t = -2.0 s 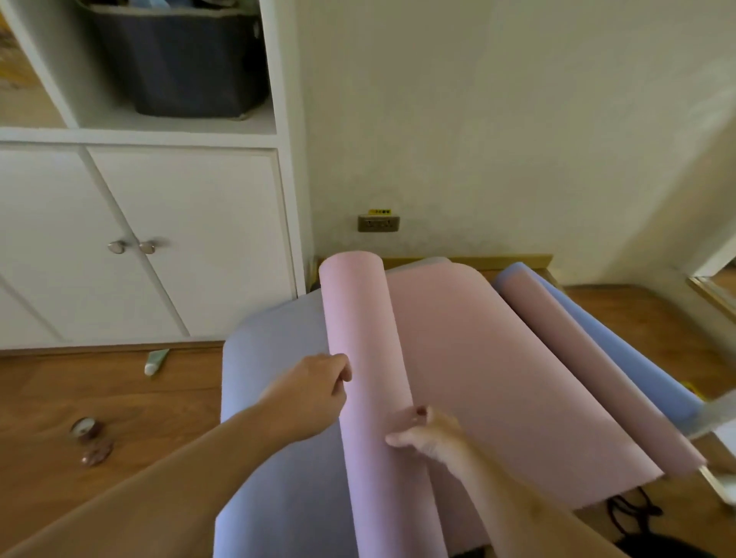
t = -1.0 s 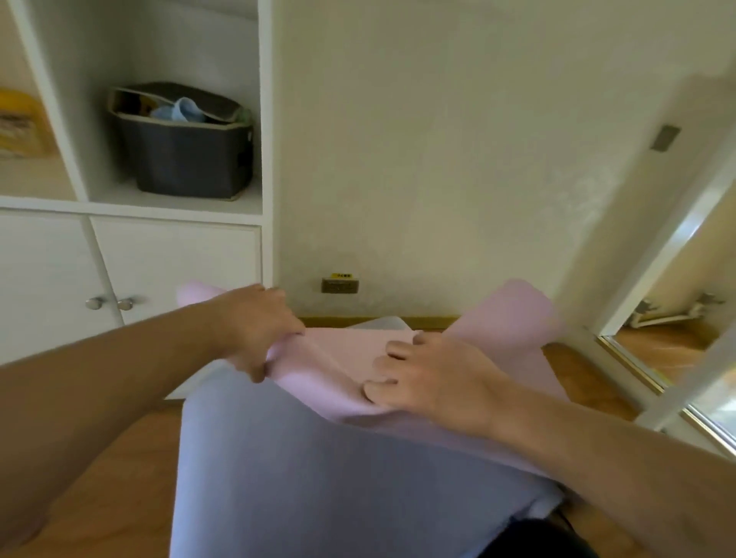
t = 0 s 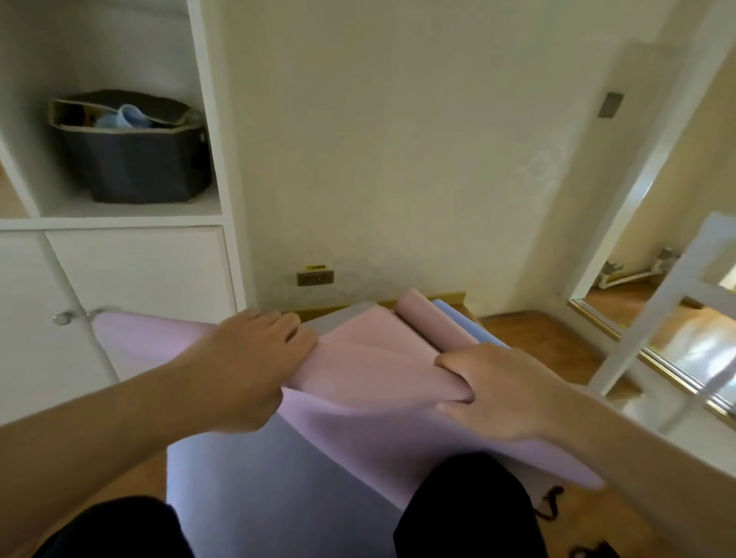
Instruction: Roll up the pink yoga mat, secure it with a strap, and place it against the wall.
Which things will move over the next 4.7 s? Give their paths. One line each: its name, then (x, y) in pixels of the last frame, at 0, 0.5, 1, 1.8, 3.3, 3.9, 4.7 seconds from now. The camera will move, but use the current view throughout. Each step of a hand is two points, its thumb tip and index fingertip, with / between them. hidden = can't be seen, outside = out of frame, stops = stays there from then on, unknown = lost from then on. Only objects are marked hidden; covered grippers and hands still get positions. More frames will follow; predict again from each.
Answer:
pink yoga mat: (374, 385) (396, 369) (366, 346) (365, 419) (367, 483) (363, 499) (350, 493)
left hand: (296, 378)/(316, 353) (333, 356)/(326, 346) (284, 315)/(272, 314) (324, 409)/(286, 397) (295, 528)/(268, 521) (267, 549)/(247, 542) outside/(258, 517)
right hand: (439, 398)/(456, 387) (437, 392)/(462, 383) (445, 309)/(468, 306) (436, 395)/(456, 415) (420, 520)/(428, 521) outside (393, 526)/(414, 530)

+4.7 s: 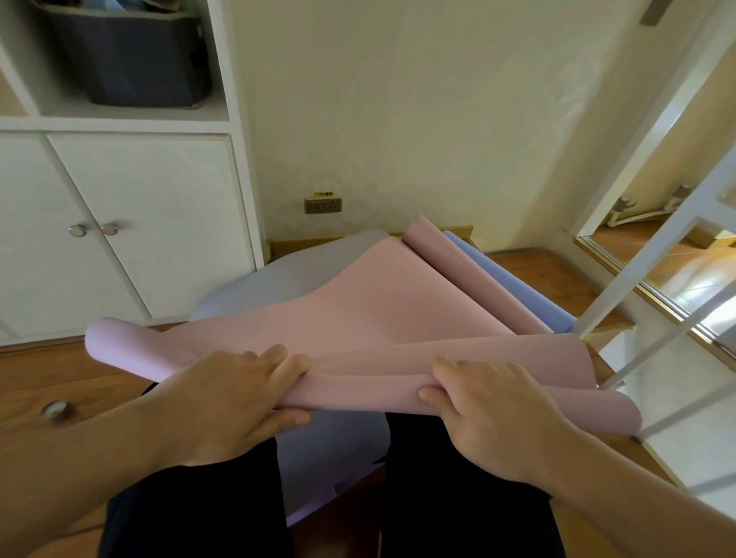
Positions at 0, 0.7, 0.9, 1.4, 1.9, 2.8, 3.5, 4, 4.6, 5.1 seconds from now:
pink yoga mat: (379, 357) (375, 354) (376, 351) (370, 351) (368, 337) (386, 313) (416, 294) (423, 291) (432, 284) (437, 288)
left hand: (310, 408)/(295, 380) (308, 376)/(278, 392) (308, 367)/(272, 383) (304, 404)/(283, 382) (305, 378)/(285, 348) (340, 348)/(314, 309) (368, 310)/(358, 274) (374, 299)/(368, 282) (390, 291)/(380, 262) (397, 294)/(393, 264)
right hand: (417, 385)/(434, 393) (442, 423)/(433, 399) (424, 408)/(433, 394) (419, 373)/(432, 375) (410, 381)/(437, 369) (432, 352)/(454, 328) (454, 325)/(472, 315) (463, 321)/(479, 286) (472, 310)/(495, 278) (469, 320)/(483, 293)

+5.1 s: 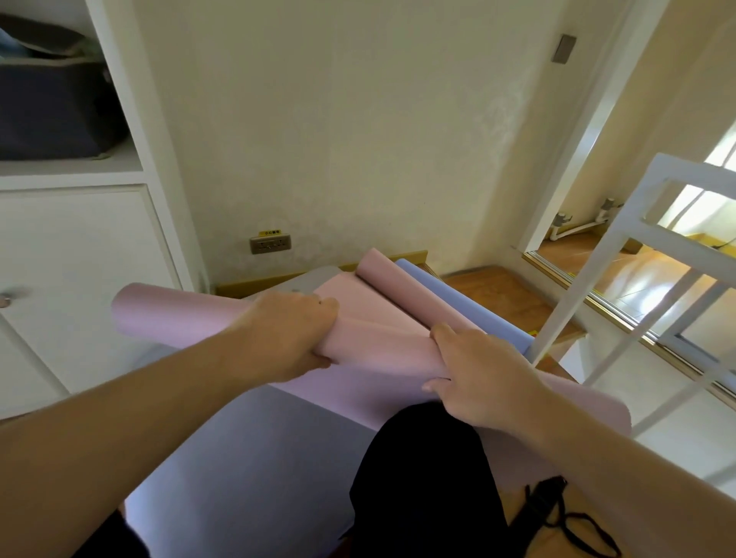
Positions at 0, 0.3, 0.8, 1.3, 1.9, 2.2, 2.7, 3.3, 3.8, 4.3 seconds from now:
pink yoga mat: (379, 349) (375, 348) (376, 345) (387, 348) (390, 349) (389, 353) (392, 351) (404, 346) (396, 345) (389, 370)
left hand: (336, 360)/(328, 326) (336, 368)/(323, 333) (341, 362)/(328, 329) (344, 363)/(342, 336) (351, 369)/(357, 326) (344, 351)/(350, 332) (343, 361)/(355, 330) (363, 355)/(379, 321) (348, 363)/(360, 332) (331, 409)/(345, 378)
right hand: (417, 383)/(430, 348) (413, 378)/(426, 348) (408, 372)/(421, 337) (411, 379)/(421, 343) (412, 384)/(416, 345) (398, 397)/(414, 339) (410, 392)/(423, 340) (433, 378)/(435, 336) (426, 378)/(429, 340) (435, 419)/(420, 376)

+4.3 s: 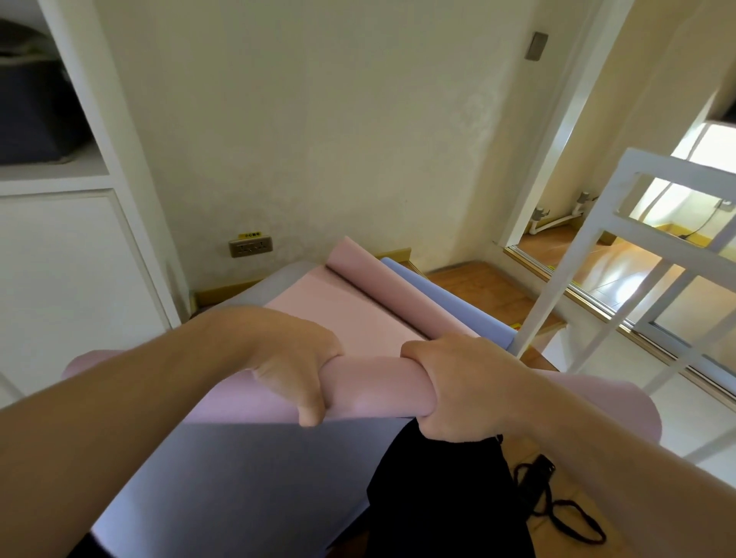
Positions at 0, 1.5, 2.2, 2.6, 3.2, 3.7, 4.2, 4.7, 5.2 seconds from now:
pink yoga mat: (374, 374) (394, 350) (396, 354) (399, 353) (400, 356) (401, 349) (403, 350) (406, 349) (409, 354)
left hand: (315, 417)/(329, 384) (355, 371)/(362, 334) (360, 365)/(368, 333) (366, 369)/(373, 329) (366, 362)/(376, 326) (365, 353)/(380, 317) (376, 359)/(385, 324) (373, 357)/(386, 317) (370, 358)/(388, 319)
right hand: (421, 421)/(405, 378) (421, 380)/(420, 336) (416, 385)/(416, 343) (418, 381)/(417, 340) (420, 386)/(418, 336) (413, 376)/(420, 331) (411, 371)/(419, 332) (414, 373)/(421, 329) (415, 377)/(421, 334)

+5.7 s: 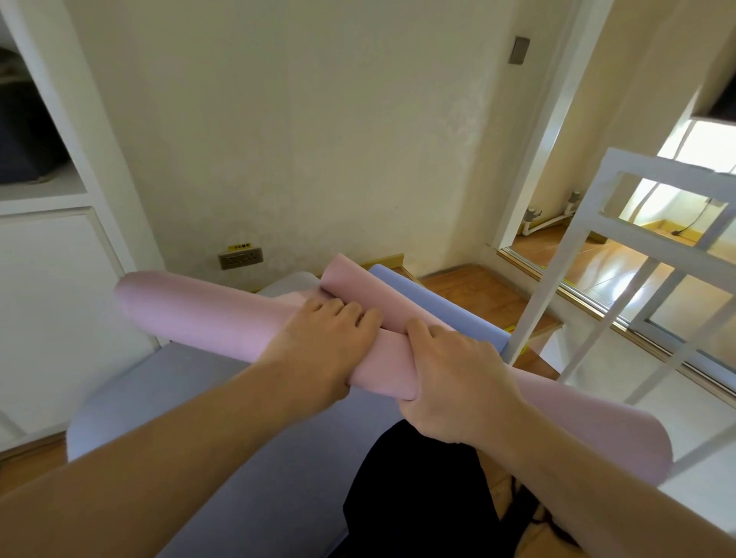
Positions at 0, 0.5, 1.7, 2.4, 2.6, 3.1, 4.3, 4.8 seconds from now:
pink yoga mat: (389, 360) (388, 361) (393, 358) (390, 364) (387, 368) (382, 366) (356, 361) (351, 361)
left hand: (333, 382)/(356, 336) (348, 374)/(363, 331) (357, 374)/(373, 312) (349, 400)/(358, 321) (329, 407)/(343, 348) (326, 405)/(341, 343) (308, 386)/(322, 322) (315, 389)/(321, 311)
right hand: (394, 390)/(404, 341) (395, 394)/(406, 340) (415, 412)/(424, 335) (410, 392)/(413, 339) (404, 391)/(411, 342) (404, 392)/(407, 342) (387, 380)/(386, 323) (394, 373)/(389, 324)

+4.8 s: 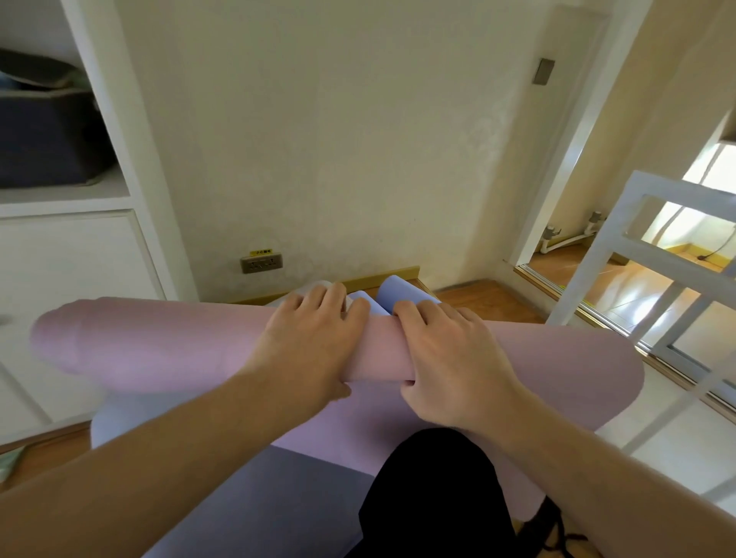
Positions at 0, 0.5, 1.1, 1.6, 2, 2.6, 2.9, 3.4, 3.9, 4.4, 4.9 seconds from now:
pink yoga mat: (374, 368) (362, 369) (353, 366) (351, 369) (345, 371) (341, 373) (332, 358) (290, 378) (272, 412) (270, 411) (264, 413)
left hand: (337, 394)/(347, 318) (334, 401)/(334, 325) (326, 400)/(327, 322) (330, 390)/(333, 313) (327, 376)/(322, 309) (317, 383)/(324, 312) (291, 368)/(300, 305) (272, 390)/(273, 319) (255, 414)/(254, 360) (259, 413)/(253, 361) (249, 423)/(245, 362)
right hand: (415, 382)/(411, 334) (408, 380)/(401, 337) (400, 374)/(392, 327) (401, 380)/(392, 321) (388, 395)/(386, 302) (387, 380)/(382, 318) (377, 352)/(368, 299) (327, 377)/(324, 327) (300, 426)/(300, 351) (292, 421)/(291, 349) (283, 417)/(284, 366)

